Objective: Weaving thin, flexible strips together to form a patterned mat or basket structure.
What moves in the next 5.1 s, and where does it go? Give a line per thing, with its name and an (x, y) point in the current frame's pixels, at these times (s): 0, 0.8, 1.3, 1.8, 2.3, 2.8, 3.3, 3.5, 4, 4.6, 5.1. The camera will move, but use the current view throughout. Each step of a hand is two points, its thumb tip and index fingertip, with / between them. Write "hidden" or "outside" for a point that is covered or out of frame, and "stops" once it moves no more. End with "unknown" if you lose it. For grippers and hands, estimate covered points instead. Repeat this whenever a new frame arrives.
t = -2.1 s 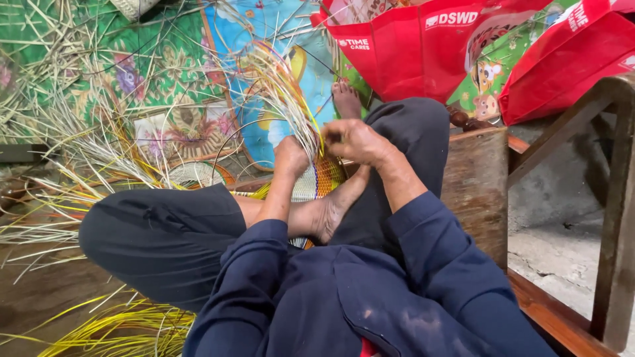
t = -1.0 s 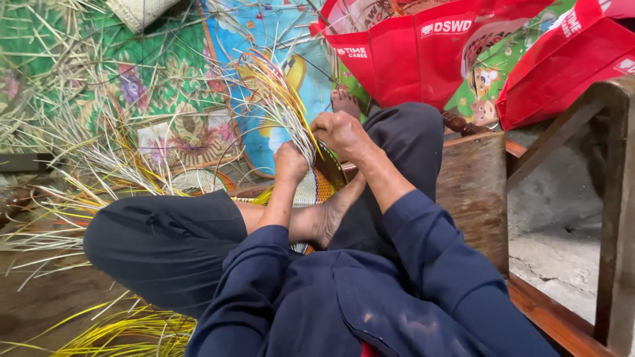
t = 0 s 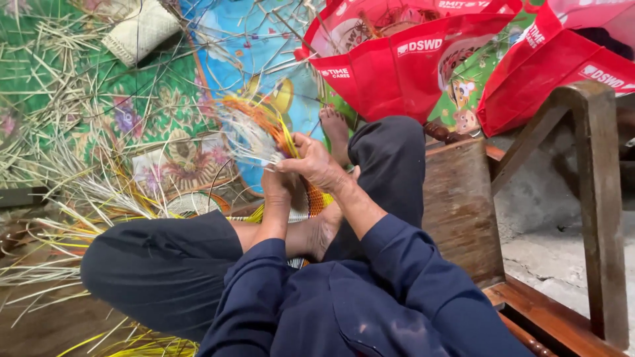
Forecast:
left hand: (288, 161)/(290, 169) (278, 129)/(269, 108) (225, 118)/(227, 105) (193, 98)/(197, 89) (101, 45)/(109, 42) (258, 182)/(245, 180) (268, 179)/(257, 177) (266, 161)/(250, 153) (346, 206)/(339, 182) (303, 146)/(301, 148) (307, 136)/(289, 151)
right hand: (275, 168)/(277, 142) (292, 185)/(290, 161) (334, 212)/(330, 210) (385, 230)/(382, 234) (466, 233)/(465, 232) (483, 180)/(498, 179) (315, 161)/(304, 159) (309, 150)/(303, 152) (318, 132)/(317, 129) (312, 153)/(311, 155) (304, 155)/(303, 158)

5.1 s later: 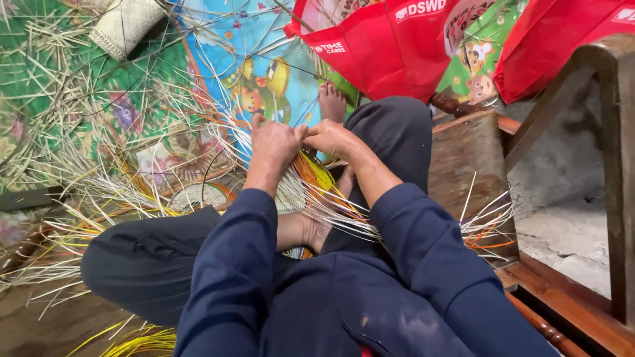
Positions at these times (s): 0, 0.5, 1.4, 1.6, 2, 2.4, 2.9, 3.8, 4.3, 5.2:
left hand: (304, 124)/(288, 141) (301, 140)/(291, 145) (302, 127)/(288, 137) (303, 137)/(289, 146) (328, 115)/(327, 120) (303, 124)/(291, 145) (304, 135)/(294, 146) (293, 127)/(281, 131) (234, 136)/(238, 132) (293, 166)/(285, 172)
right hand: (303, 145)/(303, 147) (307, 147)/(303, 146) (305, 145)/(302, 144) (307, 145)/(304, 146) (322, 102)/(318, 86) (302, 134)/(305, 140) (306, 144)/(301, 145) (294, 140)/(298, 144) (299, 142)/(297, 144) (298, 152)/(298, 151)

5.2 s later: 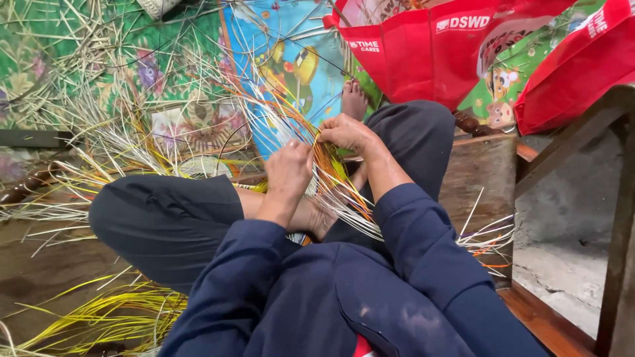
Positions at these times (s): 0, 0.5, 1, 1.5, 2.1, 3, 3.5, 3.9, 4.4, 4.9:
left hand: (314, 150)/(305, 155) (283, 169)/(284, 169) (280, 164)/(279, 163) (286, 162)/(286, 161) (285, 165)/(286, 168) stops
right hand: (319, 139)/(318, 139) (320, 142)/(314, 123) (320, 129)/(318, 127) (327, 127)/(327, 129) (327, 131)/(327, 131) stops

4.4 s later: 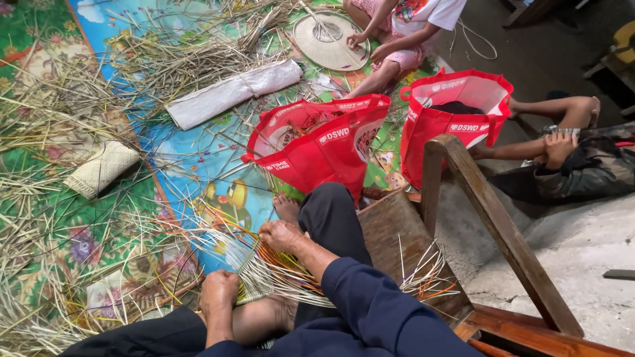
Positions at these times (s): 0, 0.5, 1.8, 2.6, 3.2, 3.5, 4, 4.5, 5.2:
left hand: (231, 279)/(234, 281) (232, 278)/(234, 280) (231, 276)/(232, 281) (203, 253)/(204, 259) (213, 268)/(210, 266) (229, 290)/(231, 290) outside outside (231, 267)/(231, 265)
right hand: (263, 236)/(262, 236) (264, 233)/(262, 235) (264, 232)/(266, 235) (260, 219)/(267, 208) (259, 228)/(259, 229) (259, 228)/(258, 228) (262, 227)/(262, 227) (264, 229)/(260, 227) (189, 202)/(185, 183)

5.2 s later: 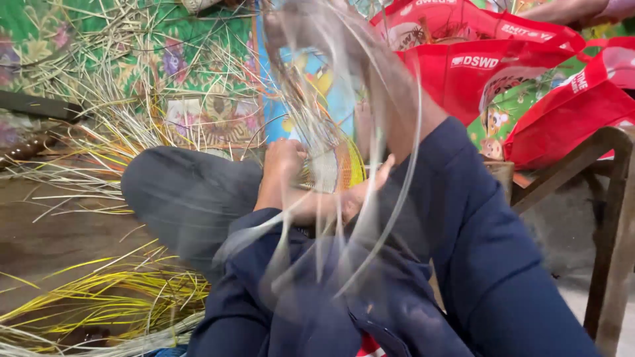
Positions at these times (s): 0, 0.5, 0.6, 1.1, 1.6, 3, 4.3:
right hand: (308, 67)/(309, 45) (338, 151)/(336, 141) (329, 157)/(327, 149) (318, 158)/(315, 160) (315, 149)/(316, 148) (323, 160)/(324, 158) (321, 155)/(328, 153)

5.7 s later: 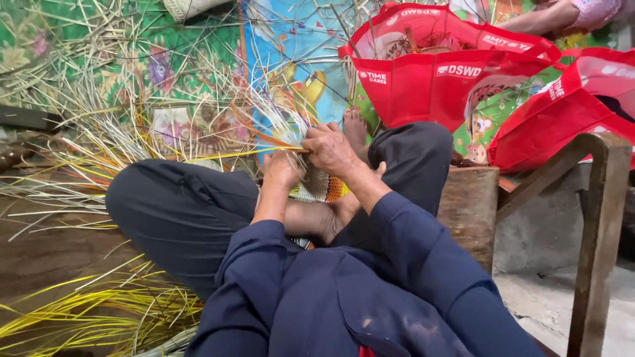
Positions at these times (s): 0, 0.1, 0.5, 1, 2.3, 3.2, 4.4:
left hand: (297, 164)/(295, 165) (295, 163)/(293, 165) (305, 164)/(298, 166) (302, 161)/(295, 166) (311, 154)/(294, 163) (310, 159)/(301, 164) (304, 155)/(299, 156)
right hand: (308, 151)/(313, 152) (308, 152)/(315, 152) (317, 161)/(324, 160) (320, 165)/(325, 163) (318, 159)/(322, 158) (313, 143)/(317, 143) (317, 158)/(319, 155)

